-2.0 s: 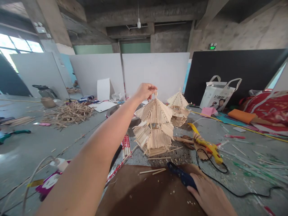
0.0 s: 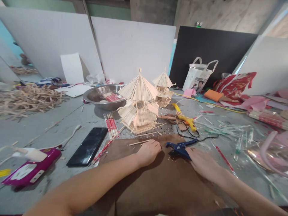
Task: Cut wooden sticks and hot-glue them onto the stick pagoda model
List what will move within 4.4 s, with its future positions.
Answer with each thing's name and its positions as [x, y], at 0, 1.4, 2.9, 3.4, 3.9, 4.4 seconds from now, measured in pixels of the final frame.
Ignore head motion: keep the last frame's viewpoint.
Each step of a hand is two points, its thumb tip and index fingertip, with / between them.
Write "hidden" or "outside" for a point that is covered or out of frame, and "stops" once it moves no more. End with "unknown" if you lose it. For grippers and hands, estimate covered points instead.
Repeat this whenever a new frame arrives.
blue cutting pliers: [180, 149] [180, 125] [173, 138] stops
left hand: [160, 151]/[159, 153] [168, 127]/[167, 131] [167, 130]/[166, 136] [168, 131]/[167, 137] [168, 132]/[168, 138] [164, 135]/[166, 140]
right hand: [194, 158]/[187, 153] [181, 136]/[178, 132] [178, 148]/[174, 135] stops

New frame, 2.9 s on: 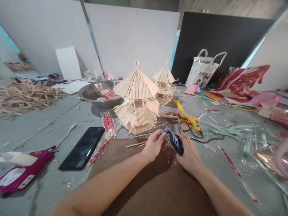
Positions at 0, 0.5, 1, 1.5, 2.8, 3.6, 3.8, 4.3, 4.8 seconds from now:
blue cutting pliers: [174, 140] [174, 141] [174, 140] [174, 142] [175, 141] [175, 141] [176, 142] [174, 142] [181, 138]
small wooden stick piece: [165, 133] [164, 133] [164, 135] [163, 135] [165, 137] [165, 135] [165, 136] [164, 138] [164, 140]
left hand: [168, 133]/[166, 139] [168, 133]/[167, 140] [169, 135]/[168, 141] [164, 138]/[166, 143] [167, 139]/[166, 143] [167, 139]/[167, 140] [166, 140]/[165, 141] [167, 142]/[167, 141] [165, 143]/[162, 143]
right hand: [179, 151]/[176, 137] [179, 151]/[176, 138] [180, 151]/[175, 138] [180, 152]/[175, 138] [180, 151]/[176, 141] [182, 150]/[176, 136] [181, 150]/[176, 137] [181, 150]/[176, 137] [193, 143]/[184, 130]

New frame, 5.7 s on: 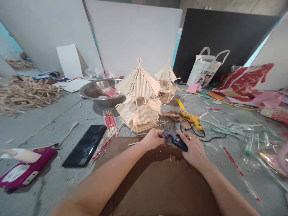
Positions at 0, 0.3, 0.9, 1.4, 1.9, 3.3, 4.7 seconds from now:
right hand: [186, 149]/[177, 132] [186, 149]/[177, 133] [186, 149]/[177, 135] [185, 150]/[176, 136] [184, 150]/[176, 137] [184, 145]/[180, 134] [181, 149]/[178, 141]

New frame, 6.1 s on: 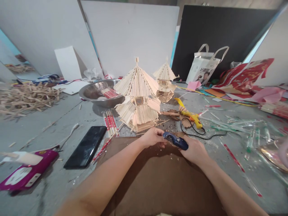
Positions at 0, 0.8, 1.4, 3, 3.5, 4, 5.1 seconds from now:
blue cutting pliers: [177, 141] [180, 136] [175, 139] stops
yellow hot glue gun: [193, 116] [193, 116] [193, 116] [190, 117] [194, 108] hidden [159, 47]
small wooden stick piece: hidden [169, 135] hidden [124, 60] [127, 50] [127, 54] [129, 52]
left hand: [171, 142]/[167, 142] [170, 135]/[169, 138] [173, 144]/[169, 150] [123, 60]/[123, 60] [127, 53]/[126, 54] [127, 56]/[126, 55] [129, 54]/[128, 55]
right hand: [181, 147]/[180, 143] [178, 142]/[183, 130] [175, 144]/[171, 142] [189, 120]/[193, 124] [194, 113]/[195, 113] unknown

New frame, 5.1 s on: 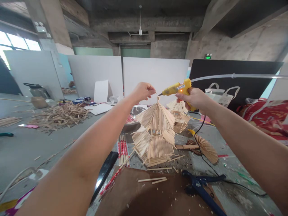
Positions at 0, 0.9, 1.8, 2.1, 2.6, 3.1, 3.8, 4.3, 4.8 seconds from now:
yellow hot glue gun: [181, 90] [180, 89] [184, 89] [186, 90] [188, 92] [189, 94] stops
right hand: [176, 94]/[175, 96] [174, 95]/[174, 96] [178, 94]/[179, 97] [180, 95]/[181, 98] [183, 97]/[185, 101] [183, 99]/[186, 102] stops

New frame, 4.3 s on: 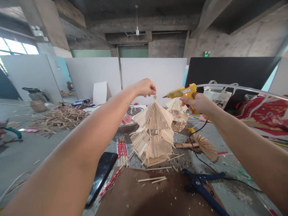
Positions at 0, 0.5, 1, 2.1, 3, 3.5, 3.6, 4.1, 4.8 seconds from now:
yellow hot glue gun: [186, 92] [186, 92] [186, 93] [188, 91] [188, 92] [181, 92] [180, 92] [192, 107] [222, 147]
left hand: [155, 95]/[156, 95] [155, 96]/[156, 96] [155, 96]/[156, 96] [155, 95]/[156, 95] [155, 92]/[155, 93] [145, 92]/[145, 98] [144, 96]/[144, 102] [135, 101]/[140, 109] [196, 204]/[190, 207]
right hand: [180, 98]/[183, 101] [180, 99]/[182, 101] [180, 99]/[183, 101] [183, 98]/[185, 100] [182, 98]/[185, 101] [176, 97]/[177, 99] [174, 97]/[176, 99] [193, 112]/[191, 120] [219, 148]/[224, 155]

